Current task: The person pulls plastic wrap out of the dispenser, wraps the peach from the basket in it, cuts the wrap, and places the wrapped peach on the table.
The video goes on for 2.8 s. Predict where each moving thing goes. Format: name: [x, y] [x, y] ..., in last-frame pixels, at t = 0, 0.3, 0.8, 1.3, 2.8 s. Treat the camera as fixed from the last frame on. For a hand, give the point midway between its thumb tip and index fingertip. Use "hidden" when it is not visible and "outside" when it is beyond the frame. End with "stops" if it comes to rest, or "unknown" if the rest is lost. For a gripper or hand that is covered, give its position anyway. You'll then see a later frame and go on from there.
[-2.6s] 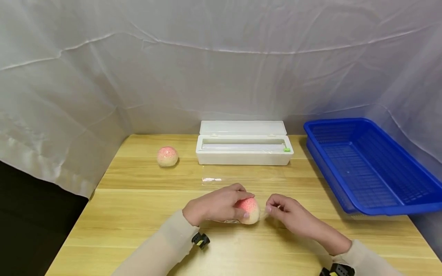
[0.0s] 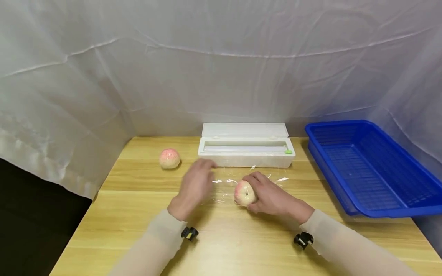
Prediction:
pink and cream peach: [245, 193] [248, 194] [247, 189] [246, 185] [243, 172]
clear plastic wrap sheet: [238, 186] [248, 184] [250, 181] [248, 178] [230, 173]
left hand: [225, 174] [251, 194] [249, 189] [249, 184] [217, 164]
right hand: [247, 193] [247, 193] [259, 189] [255, 187] [245, 170]

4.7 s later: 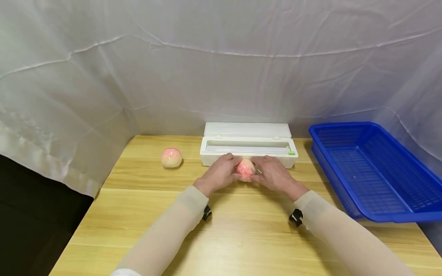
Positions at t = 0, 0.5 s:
right hand: [251, 170] [269, 166]

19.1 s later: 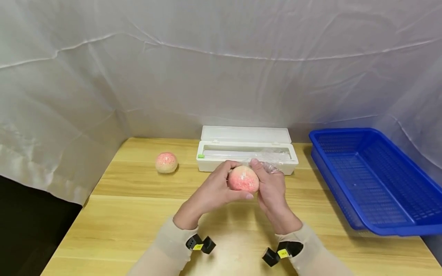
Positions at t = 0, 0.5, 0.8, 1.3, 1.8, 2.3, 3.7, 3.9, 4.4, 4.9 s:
clear plastic wrap sheet: [257, 170] [258, 167] [258, 171] [261, 170] [258, 173] [261, 174] [253, 162] [251, 162] [248, 163] [248, 166]
left hand: [249, 181] [248, 179] [251, 182] [250, 185] [248, 187] [246, 189] [244, 180] [250, 177] [252, 173] [247, 171]
right hand: [253, 161] [251, 161] [258, 159] [263, 156] [262, 159] [273, 154] [250, 163] stops

